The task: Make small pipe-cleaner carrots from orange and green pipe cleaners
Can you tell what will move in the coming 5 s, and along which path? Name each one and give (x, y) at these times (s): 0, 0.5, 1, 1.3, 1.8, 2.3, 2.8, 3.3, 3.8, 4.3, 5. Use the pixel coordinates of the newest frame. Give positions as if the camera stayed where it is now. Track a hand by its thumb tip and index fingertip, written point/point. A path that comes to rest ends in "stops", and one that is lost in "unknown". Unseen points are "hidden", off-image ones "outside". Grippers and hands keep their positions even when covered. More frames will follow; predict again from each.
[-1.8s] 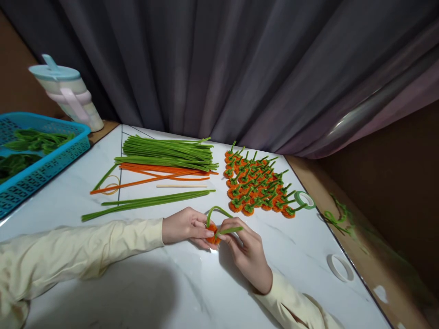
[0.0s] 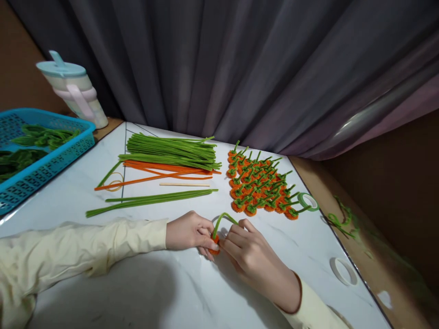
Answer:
orange pipe-cleaner carrot with long green stem: (214, 244) (214, 242) (219, 226) (219, 219) (219, 218) (220, 220) (220, 220) (218, 224) (217, 227) (218, 230) (218, 223)
left hand: (224, 249)/(209, 245) (219, 251)/(218, 246) (222, 228)/(223, 224) (222, 223)/(222, 216) (220, 221)/(219, 214) (220, 219)/(223, 216) (221, 221)/(220, 222) (217, 219)/(218, 218) (216, 225)/(217, 221) (218, 232)/(223, 233) (217, 223)/(222, 220)
right hand: (223, 242)/(225, 255) (223, 246)/(232, 254) (217, 239)/(232, 246) (223, 233)/(226, 231) (226, 230)/(224, 221) (228, 229)/(224, 227) (228, 231)/(223, 225) (227, 233)/(223, 231) (226, 235)/(224, 236) (224, 236)/(222, 236) (226, 233)/(225, 235)

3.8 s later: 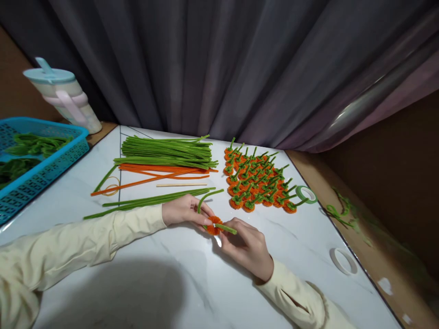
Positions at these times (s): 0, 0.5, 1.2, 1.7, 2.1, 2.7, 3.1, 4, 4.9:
left hand: (213, 223)/(215, 219) (215, 229)/(220, 231) (214, 220)/(219, 218) (217, 237)/(221, 215) (215, 229)/(219, 214) (216, 233)/(226, 214) (215, 233)/(225, 219) (216, 235)/(221, 228) (214, 220)/(214, 215)
right hand: (224, 232)/(222, 233) (222, 233)/(220, 234) (224, 230)/(223, 232) (225, 229)/(223, 227) (226, 231)/(227, 219) (224, 226)/(222, 236) (226, 229)/(221, 238) (230, 237)/(217, 230) (226, 226)/(218, 216)

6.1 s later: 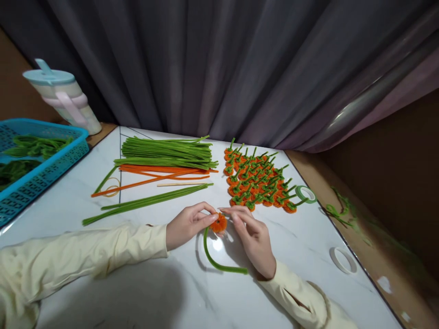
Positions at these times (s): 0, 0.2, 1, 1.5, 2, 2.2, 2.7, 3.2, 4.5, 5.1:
orange pipe-cleaner carrot with long green stem: (218, 223) (218, 226) (217, 230) (217, 232) (222, 230) (221, 224) (222, 225) (221, 226) (215, 225) (215, 231)
left hand: (219, 217)/(217, 218) (220, 219)/(217, 220) (220, 225)/(216, 224) (218, 214)/(215, 221) (218, 235)/(220, 222) (217, 231)/(219, 215) (215, 233)/(222, 215) (217, 220)/(217, 221) (216, 232)/(222, 223) (218, 233)/(218, 225)
right hand: (233, 217)/(223, 216) (234, 216)/(233, 233) (224, 224)/(227, 241) (221, 227)/(226, 240) (227, 236)/(224, 226) (223, 237)/(229, 219) (229, 233)/(227, 219) (228, 233)/(224, 218) (226, 235)/(221, 235) (226, 222)/(226, 227)

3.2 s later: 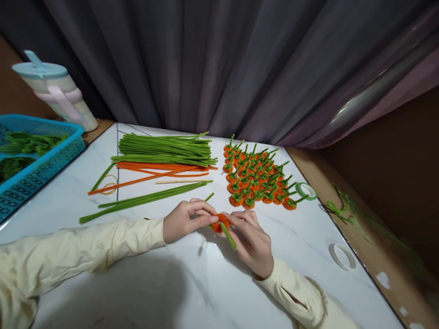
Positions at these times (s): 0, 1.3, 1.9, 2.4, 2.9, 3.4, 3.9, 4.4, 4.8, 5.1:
orange pipe-cleaner carrot with long green stem: (220, 223) (214, 223) (214, 228) (215, 227) (215, 231) (215, 223) (215, 213) (215, 220) (214, 214) (216, 218)
left hand: (217, 218)/(217, 219) (215, 230)/(222, 220) (217, 230)/(218, 222) (219, 215)/(215, 216) (219, 224)/(216, 223) (218, 233)/(222, 223) (217, 214)/(219, 202) (217, 212)/(224, 208) (218, 212)/(222, 208) (218, 224)/(227, 214)
right hand: (228, 230)/(224, 216) (225, 232)/(220, 233) (226, 219)/(226, 224) (235, 225)/(220, 220) (233, 227)/(219, 225) (231, 235)/(217, 223) (232, 230)/(218, 215) (221, 222)/(214, 221) (230, 208)/(219, 224) (220, 230)/(211, 242)

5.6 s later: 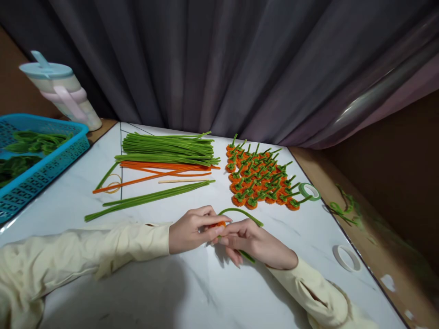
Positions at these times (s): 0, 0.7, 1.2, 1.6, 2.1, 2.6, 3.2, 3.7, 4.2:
left hand: (221, 228)/(233, 221) (222, 218)/(223, 232) (220, 221)/(228, 219) (220, 227)/(230, 212) (218, 216)/(225, 215) (218, 212)/(219, 213) (221, 220)/(221, 222) (223, 218)/(222, 219) (225, 230)/(225, 222)
right hand: (219, 237)/(215, 251) (221, 229)/(224, 247) (220, 225)/(220, 238) (223, 223)/(224, 242) (232, 217)/(229, 223) (223, 242)/(232, 248) (238, 217)/(237, 224) (232, 219)/(232, 218) (230, 222)/(228, 224)

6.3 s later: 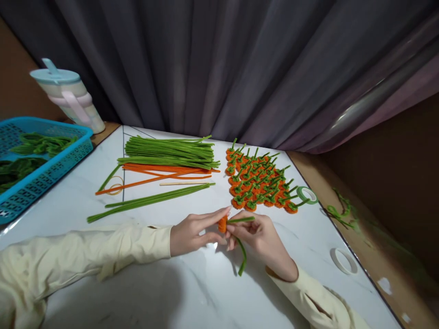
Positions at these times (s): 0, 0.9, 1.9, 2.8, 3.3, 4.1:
orange pipe-cleaner carrot with long green stem: (224, 225) (219, 233) (218, 237) (222, 226) stops
left hand: (221, 233)/(232, 209) (226, 224)/(229, 235) (222, 230)/(223, 237) (223, 225)/(229, 213) (221, 225)/(230, 217) (223, 232)/(232, 220)
right hand: (227, 227)/(228, 234) (235, 235)/(225, 242) (232, 241)/(222, 247) (226, 235)/(230, 243) (230, 231)/(224, 241) (231, 224)/(229, 227)

